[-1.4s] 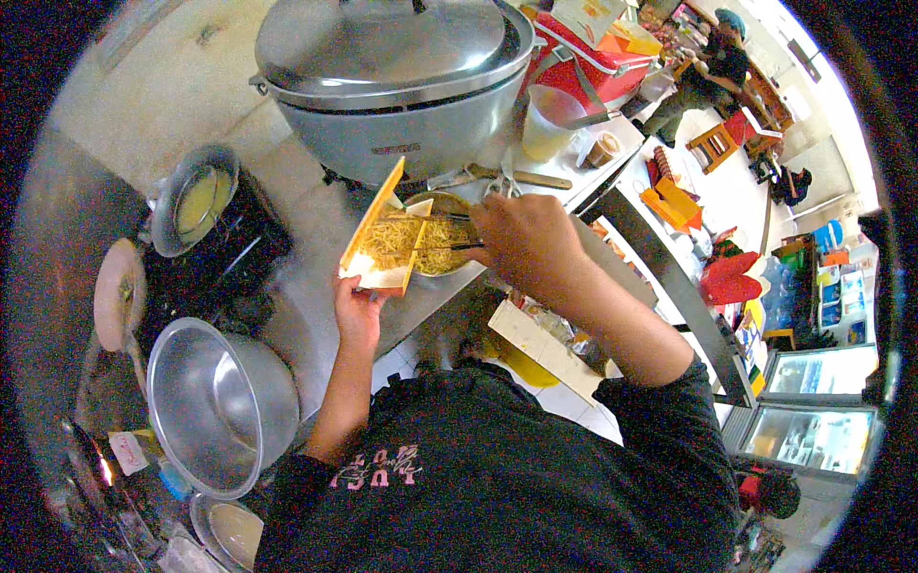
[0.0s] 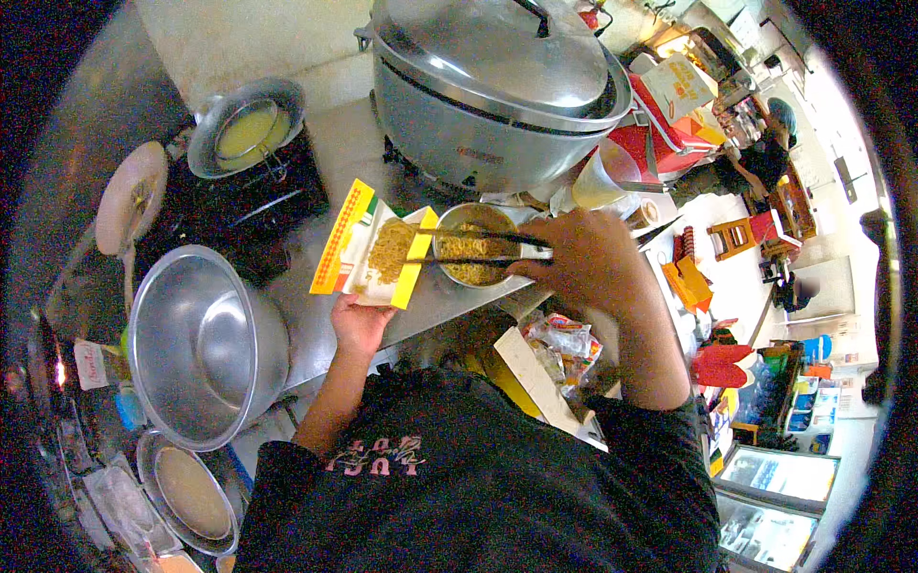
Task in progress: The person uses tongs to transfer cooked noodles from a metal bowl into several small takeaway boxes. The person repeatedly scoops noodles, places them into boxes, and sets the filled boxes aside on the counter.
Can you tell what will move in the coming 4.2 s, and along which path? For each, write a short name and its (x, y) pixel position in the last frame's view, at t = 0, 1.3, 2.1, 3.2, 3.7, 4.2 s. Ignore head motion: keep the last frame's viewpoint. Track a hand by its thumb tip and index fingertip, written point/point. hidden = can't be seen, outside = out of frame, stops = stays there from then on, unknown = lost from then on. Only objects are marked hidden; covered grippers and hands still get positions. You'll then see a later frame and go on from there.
metal tongs: (473, 246) (511, 281) (489, 254) (519, 254) (508, 271) (502, 275)
small metal bowl: (476, 245) (479, 252) (472, 260) (468, 260) (461, 254) (458, 255)
left hand: (353, 293)/(368, 266) (438, 269)/(434, 272) (429, 272)/(425, 269) (431, 277)/(424, 274) (425, 271)/(418, 269) (422, 275)/(416, 273)
right hand: (515, 271)/(526, 234) (539, 290)/(549, 289) (513, 265)/(520, 262) (538, 264)/(565, 250) (532, 289)/(546, 286) (527, 293)/(544, 291)

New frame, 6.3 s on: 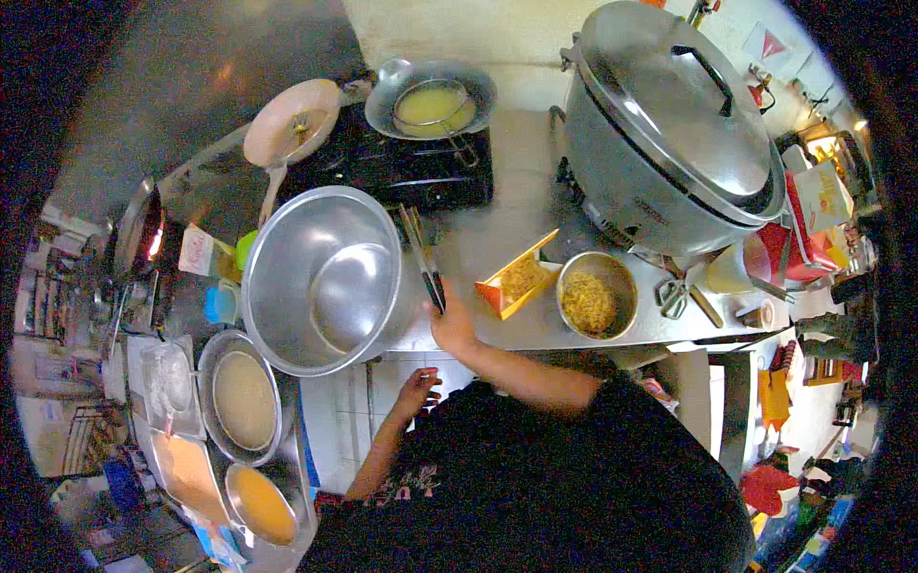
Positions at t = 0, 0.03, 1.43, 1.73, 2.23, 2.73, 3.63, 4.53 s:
yellow takeaway box of noodles: (519, 278) (519, 278) (520, 268) (520, 270) (524, 273) (519, 287) (588, 279) (628, 352)
metal tongs: (425, 261) (420, 255) (445, 265) stops
small metal bowl: (597, 295) (597, 295) (597, 295) (597, 295) (606, 294) (590, 304) (625, 189) (706, 290)
left hand: (434, 376)/(435, 373) (433, 377)/(435, 374) (490, 284)/(477, 281) (495, 285)/(475, 280) (480, 283)/(467, 265) (499, 290)/(505, 267) (551, 276)/(585, 257) (583, 369)/(599, 304)
right hand: (429, 302)/(442, 274) (427, 296)/(440, 267) (558, 330)/(556, 327) (591, 336)/(588, 337) (619, 331)/(620, 333) (645, 306)/(649, 299) (705, 232)/(695, 202) (782, 360)/(787, 345)

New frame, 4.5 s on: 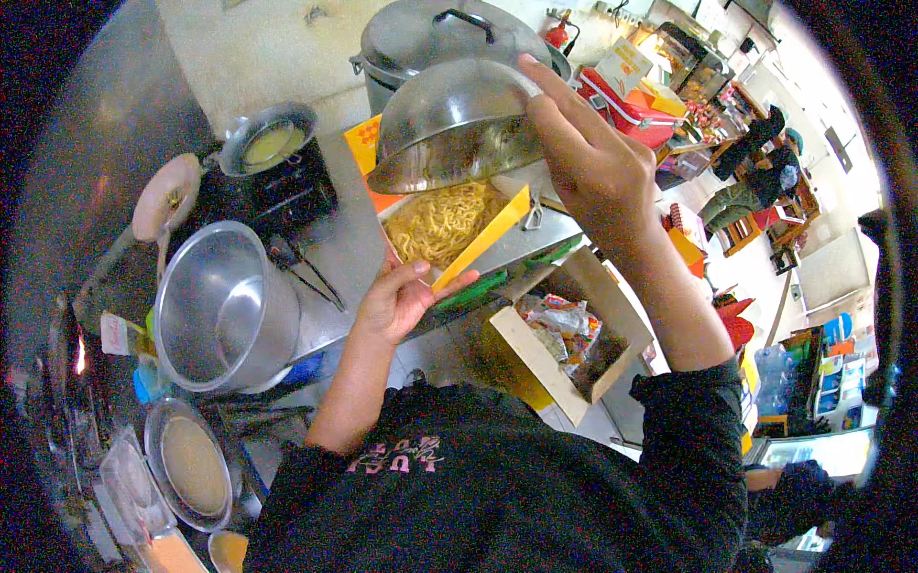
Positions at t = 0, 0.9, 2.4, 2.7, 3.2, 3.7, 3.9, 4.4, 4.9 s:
yellow takeaway box of noodles: (442, 222) (209, 297) (385, 259) (502, 234) (551, 190) (589, 155) (612, 115) (618, 75) (620, 78)
small metal bowl: (459, 126) (388, 257) (351, 249) stops
open orange and white takeaway box: (628, 72) (628, 72) (628, 72) (628, 72) (628, 72) (634, 80) (644, 83) stops
open orange and white takeaway box: (658, 89) (658, 89) (658, 89) (670, 91) (662, 91) (686, 81) stops
left hand: (424, 268)/(421, 218) (229, 377)/(226, 328) (340, 306)/(364, 272) (464, 258)/(465, 247) unknown
right hand: (556, 121)/(538, 101) (428, 259)/(441, 249) (620, 175)/(622, 179) (674, 109)/(673, 120) (684, 96)/(684, 95) (641, 106)/(655, 94) (651, 107)/(665, 98) (661, 108)/(670, 104) (674, 105)/(678, 102)

